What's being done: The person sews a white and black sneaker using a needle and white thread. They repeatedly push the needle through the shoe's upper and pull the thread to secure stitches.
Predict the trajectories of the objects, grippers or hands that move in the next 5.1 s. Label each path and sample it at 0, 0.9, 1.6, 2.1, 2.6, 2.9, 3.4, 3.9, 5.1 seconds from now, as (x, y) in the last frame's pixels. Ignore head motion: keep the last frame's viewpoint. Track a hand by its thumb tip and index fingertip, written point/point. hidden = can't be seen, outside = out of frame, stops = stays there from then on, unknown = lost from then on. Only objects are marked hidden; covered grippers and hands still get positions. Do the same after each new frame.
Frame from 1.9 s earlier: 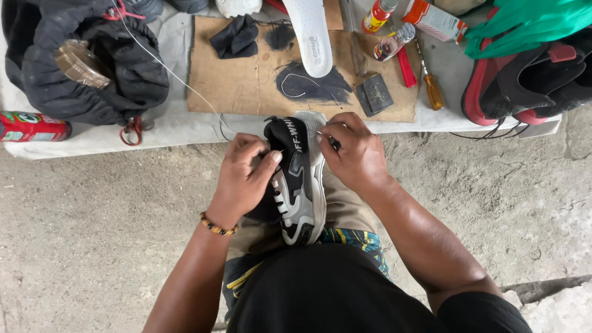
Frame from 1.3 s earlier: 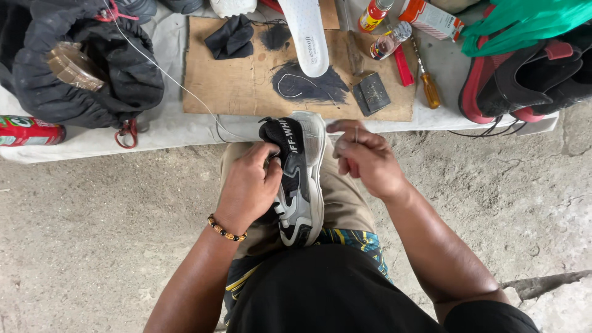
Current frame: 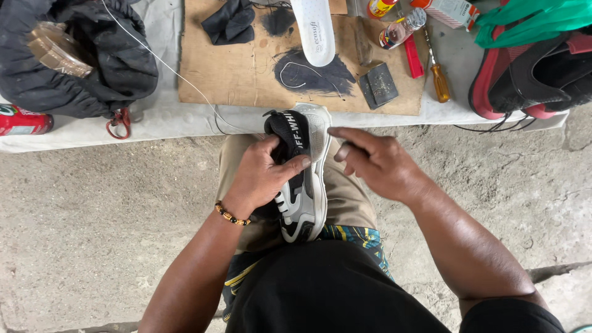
red-handled stitching awl: (348, 153) (327, 143) (312, 143) (320, 141) (319, 140) (317, 140) (319, 139) (318, 136) (353, 141)
white thread: (220, 118) (220, 118) (220, 118) (218, 118) (217, 119) (221, 125) (264, 158) (217, 119) (325, 138)
left hand: (310, 157)/(293, 157) (306, 154)/(302, 152) (300, 158)/(291, 158) (235, 155)/(236, 152) (267, 150)/(266, 139) (260, 153)/(260, 148) (267, 162)/(270, 155) (283, 145)/(292, 141) (281, 149)/(286, 132)
right hand: (345, 151)/(332, 133) (333, 145)/(322, 138) (311, 142)/(320, 139) (322, 146)/(332, 143) (321, 144)/(330, 140) (319, 143)/(329, 140) (320, 145)/(330, 140) (314, 138)/(324, 133) (337, 145)/(339, 140)

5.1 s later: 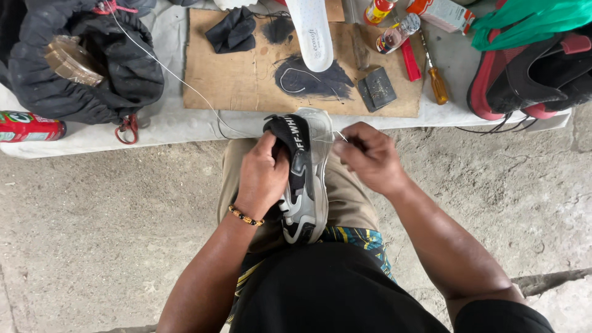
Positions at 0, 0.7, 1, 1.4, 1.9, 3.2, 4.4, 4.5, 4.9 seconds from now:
black and white sneaker: (302, 179) (300, 178) (300, 178) (300, 178) (303, 180) (307, 210) (301, 182) stops
red-handled stitching awl: (352, 142) (336, 138) (338, 139) (340, 142) (341, 148) (425, 186) (338, 144) (340, 143) (344, 151)
white thread: (324, 140) (259, 144) (261, 144) (262, 144) (274, 161) (378, 173) (337, 193) (336, 194) (337, 189)
left hand: (282, 151)/(286, 135) (242, 148)/(239, 136) (248, 151)/(244, 137) (258, 152)/(254, 137) (287, 154)/(285, 132) (338, 145)/(342, 143) (285, 149)/(271, 161) (276, 152)/(264, 166) (283, 160)/(281, 146)
right hand: (336, 146)/(338, 142) (339, 140)/(334, 131) (336, 140)/(333, 131) (330, 147)/(327, 136) (342, 154)/(332, 148) (393, 205)/(392, 164) (330, 140)/(329, 135) (330, 139)/(332, 137) (338, 129)/(331, 129)

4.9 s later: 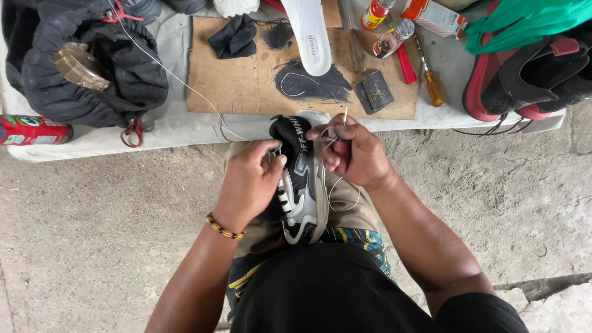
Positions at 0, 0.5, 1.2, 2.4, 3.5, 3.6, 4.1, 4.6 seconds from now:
red-handled stitching awl: (342, 150) (339, 144) (334, 137) (336, 153) (322, 147) stops
white thread: (335, 185) (330, 180) (267, 146) (342, 195) (342, 195) (342, 195) (273, 145) (342, 202)
left hand: (283, 159)/(281, 146) (271, 156)/(254, 159) (250, 153)/(243, 164) (302, 157)/(290, 163) (307, 159)/(300, 161) (309, 158)/(300, 160) (261, 154)/(261, 150) (293, 154)/(300, 150)
right hand: (336, 129)/(329, 129) (330, 121)/(325, 127) (319, 125)/(319, 129) (334, 157)/(324, 143) (322, 149)/(329, 147) (320, 147)/(328, 144) (325, 152)/(334, 149) (324, 150)/(333, 144)

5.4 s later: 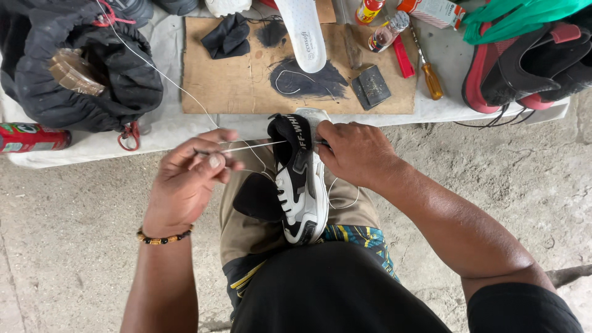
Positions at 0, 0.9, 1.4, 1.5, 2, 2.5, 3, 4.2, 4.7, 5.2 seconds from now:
black and white sneaker: (300, 179) (300, 177) (299, 176) (297, 175) (295, 174) (295, 173) (295, 173) (304, 184) (302, 208) (303, 199)
red-handled stitching awl: (322, 142) (322, 143) (336, 156) (365, 146) (327, 149) (331, 135) (330, 134) (361, 154) (364, 145) (401, 155)
white thread: (252, 146) (339, 197) (336, 195) (335, 161) (242, 142) (259, 146) (255, 154) (340, 175) (352, 144) (366, 159)
left hand: (217, 158)/(223, 152) (282, 161)/(292, 146) (277, 158)/(290, 138) (276, 158)/(287, 134) (195, 149)/(207, 135) (257, 151)/(254, 138) (266, 153)/(264, 139) (311, 152)/(314, 133) (348, 148)/(348, 134) (322, 139)/(327, 144)
right hand: (320, 148)/(328, 139) (315, 148)/(333, 140) (326, 146)/(323, 148) (360, 128)/(355, 133) (305, 154)/(321, 139) (333, 138)/(329, 129) (332, 136)/(326, 129) (360, 162)/(345, 160) (333, 152)/(334, 126) (376, 168)/(369, 147)

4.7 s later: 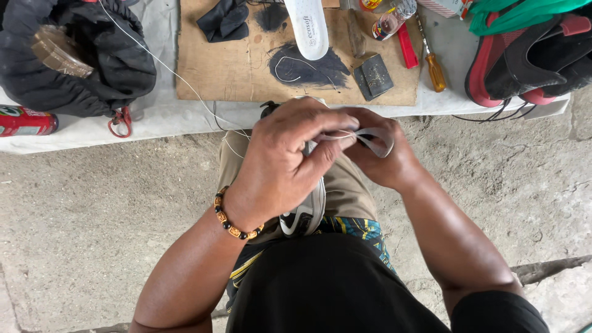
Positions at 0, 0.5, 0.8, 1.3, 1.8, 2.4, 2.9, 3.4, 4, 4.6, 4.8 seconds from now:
black and white sneaker: (303, 202) (303, 192) (304, 184) (300, 167) (298, 166) (295, 166) (295, 164) (301, 165) stops
red-handled stitching awl: (366, 138) (408, 149) (453, 151) (544, 155) (333, 135) (338, 130) (335, 124) (368, 110) (330, 143) (323, 142) (322, 140)
white thread: (356, 136) (371, 153) (392, 148) (521, 110) (317, 129) (310, 129) (263, 138) (218, 112) stops
left hand: (353, 141)/(354, 125) (325, 131)/(329, 135) (372, 159)/(379, 142) (279, 129)/(276, 138) (289, 135)/(273, 145) (279, 144)/(279, 137) (238, 139)/(219, 157) (306, 147)/(281, 131) (295, 148)/(285, 154) stops
right hand: (334, 144)/(336, 117) (382, 162)/(375, 140) (344, 142)/(336, 116) (526, 128)/(507, 101) (327, 131)/(323, 120) (335, 107)/(329, 116) (325, 111)/(325, 121) (360, 111)/(354, 99) (332, 148)/(322, 132) (336, 148)/(322, 138) (330, 146)/(320, 138)

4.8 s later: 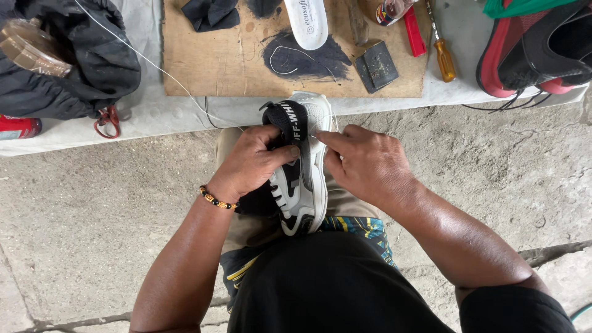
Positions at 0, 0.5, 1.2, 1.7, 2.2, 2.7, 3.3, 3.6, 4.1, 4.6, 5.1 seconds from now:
black and white sneaker: (300, 167) (300, 169) (299, 171) (287, 179) (286, 185) (289, 183) (293, 183) (294, 183) (293, 182) (288, 182) (288, 180)
red-handled stitching awl: (322, 141) (316, 137) (314, 142) (300, 129) (301, 138) (299, 142) (308, 140) (332, 127) (338, 126) (325, 142) (323, 130)
white thread: (208, 112) (208, 112) (208, 112) (208, 112) (204, 129) (227, 159) (205, 123) (213, 130) (322, 132) (246, 141) (242, 145)
left hand: (293, 151)/(285, 154) (294, 149)/(290, 149) (291, 149)/(286, 149) (285, 145)/(276, 135) (251, 150)/(249, 138) (215, 162)/(225, 161) (264, 155)/(279, 142) (275, 148)/(279, 133) (262, 158)/(278, 140) (205, 143)/(210, 125) (239, 147)/(231, 127)
right hand: (331, 147)/(319, 138) (320, 142)/(330, 146) (314, 141)/(322, 141) (301, 137)/(305, 128) (300, 147)/(305, 138) (305, 148)/(308, 139) (306, 148)/(318, 132) (304, 147)/(343, 125) (320, 142)/(326, 136) (308, 148)/(314, 133) (327, 132)/(319, 124)

